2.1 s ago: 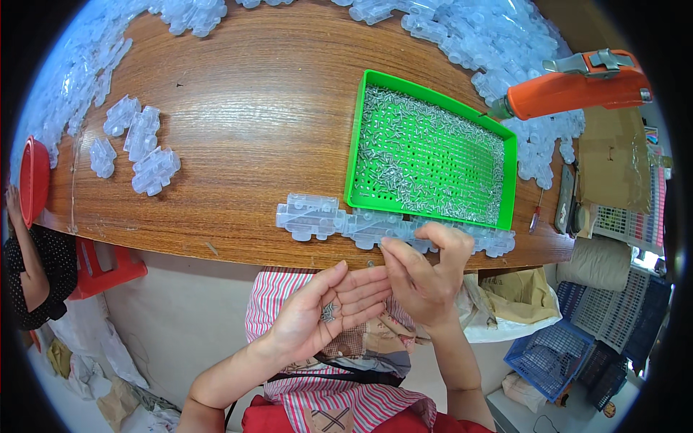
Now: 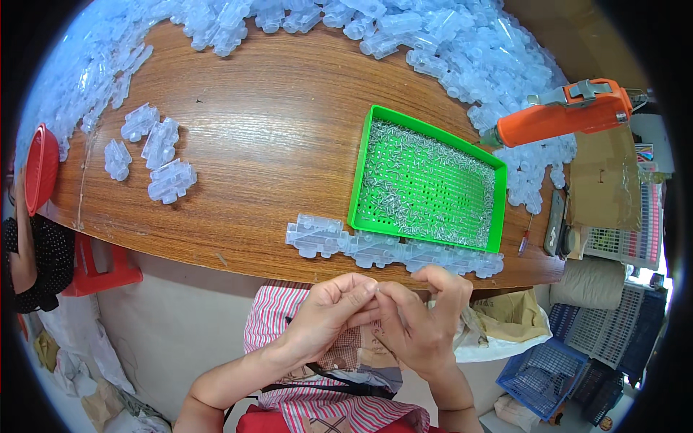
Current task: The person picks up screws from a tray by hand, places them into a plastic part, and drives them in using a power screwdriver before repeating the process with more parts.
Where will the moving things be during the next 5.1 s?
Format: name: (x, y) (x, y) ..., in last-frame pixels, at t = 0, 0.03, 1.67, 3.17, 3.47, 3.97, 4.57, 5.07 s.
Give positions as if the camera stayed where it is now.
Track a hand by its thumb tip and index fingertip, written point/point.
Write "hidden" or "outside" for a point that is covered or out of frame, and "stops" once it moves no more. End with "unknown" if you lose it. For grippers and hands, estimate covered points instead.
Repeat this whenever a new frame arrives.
handful of small screws: hidden hidden (338, 320) (300, 310) (312, 313) (319, 317) (320, 316) (287, 324)
left hand: (365, 282)/(380, 292) (364, 281)/(378, 290) (326, 256)/(388, 257) (285, 248)/(348, 247) (302, 253)/(364, 254) (314, 256)/(372, 256) (313, 256)/(372, 256) (285, 273)/(335, 276)
right hand: (388, 299)/(392, 287) (387, 298)/(391, 287) (365, 319)/(355, 299) (350, 302)/(346, 289) (331, 310)/(323, 300) (333, 313)/(326, 303) (335, 305)/(325, 299) (346, 260)/(341, 252)

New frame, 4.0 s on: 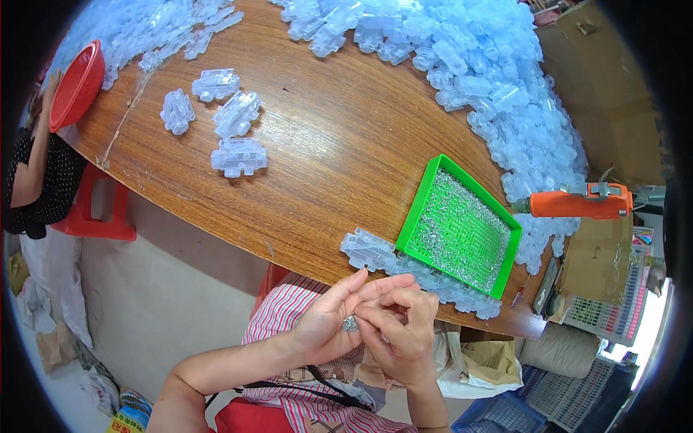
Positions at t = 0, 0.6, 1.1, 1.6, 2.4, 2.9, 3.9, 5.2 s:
handful of small screws: (349, 324) (351, 323) (313, 325) (322, 325) (340, 324) hidden hidden (271, 295)
left hand: (360, 268)/(406, 279) (361, 268)/(408, 280) (326, 278)/(366, 290) unknown
right hand: (361, 322)/(362, 312) (365, 316)/(365, 308) (384, 278)/(386, 270) (382, 277)/(382, 269) (371, 329)/(371, 313) (350, 325)/(348, 308) (385, 312)/(396, 302) (357, 258)/(363, 246)

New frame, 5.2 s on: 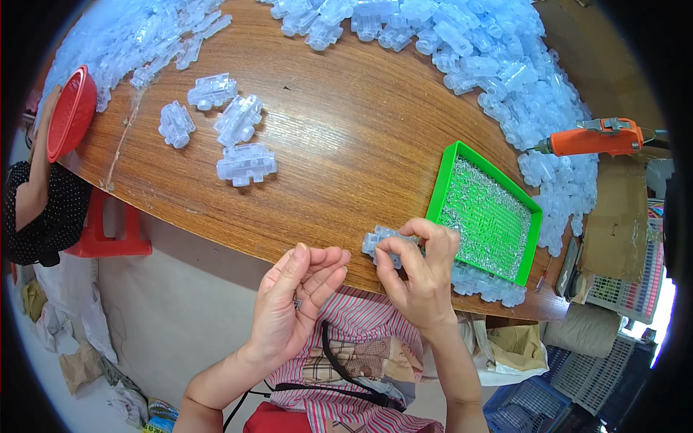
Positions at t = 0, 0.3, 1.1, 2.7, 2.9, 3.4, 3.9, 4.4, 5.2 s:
orange power screwdriver: (593, 141) (593, 141) (593, 141) (593, 141) (593, 141) (603, 183) (573, 338) (543, 348) (519, 350)
translucent plastic part: (386, 245) (386, 245) (386, 245) (386, 245) (386, 245) (372, 236) (365, 306) (398, 317) (402, 316)
left hand: (291, 247)/(321, 253) (292, 247)/(322, 253) (479, 158)/(492, 174) unknown
right hand: (382, 258)/(388, 245) (406, 289)/(409, 272) outside outside (553, 430)/outside (594, 156)/(582, 142) (590, 365)/(550, 306) (550, 403)/(525, 331) (521, 406)/(497, 333)

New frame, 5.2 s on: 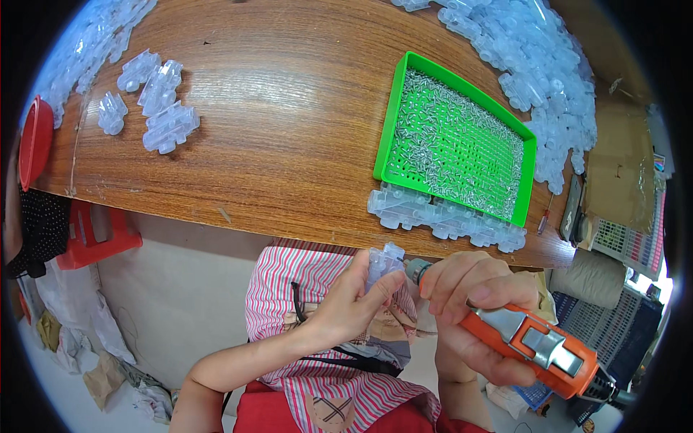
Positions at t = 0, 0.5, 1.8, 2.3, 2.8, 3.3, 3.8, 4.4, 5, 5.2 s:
orange power screwdriver: (514, 330) (488, 345) (514, 317) (493, 333) (582, 325) (598, 326) (562, 332) (529, 335) (638, 216) (616, 121)
translucent plastic part: (384, 268) (391, 269) (392, 261) (397, 263) (393, 262) (371, 257) (373, 256) (378, 258) (385, 272) (393, 274)
left hand: (397, 277)/(391, 268) (401, 280)/(390, 265) (400, 270)/(395, 262) (401, 273)/(389, 260) (395, 270)/(391, 255) (381, 268)/(373, 254) (382, 262)/(384, 269) (387, 263)/(385, 269) (390, 285)/(389, 271) (390, 307)/(399, 251)
right hand: (518, 403)/(483, 298) (472, 431)/(453, 311) (542, 401)/(496, 289) (503, 423)/(468, 300) (594, 384)/(558, 260) (576, 339)/(510, 229) (531, 364)/(474, 248) (484, 379)/(450, 268) (640, 217)/(583, 135) (563, 108)/(556, 83)

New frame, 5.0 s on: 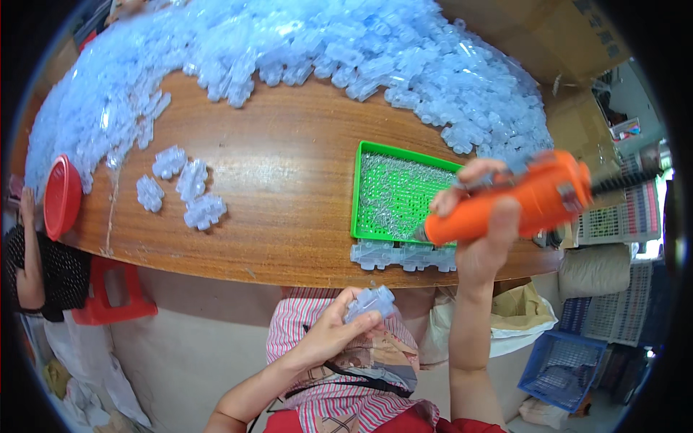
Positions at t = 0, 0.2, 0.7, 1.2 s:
orange power screwdriver: (507, 204) (490, 146) (515, 99) (515, 99)
translucent plastic part: (370, 304) (368, 297) (373, 270) (379, 262)
left hand: (374, 311)/(374, 304) (368, 316)/(371, 282) (366, 292)/(372, 246) (365, 286)/(353, 248)
right hand: (511, 203)/(469, 169) (447, 160)/(452, 138) (369, 307)/(384, 247) (401, 272)/(393, 238)

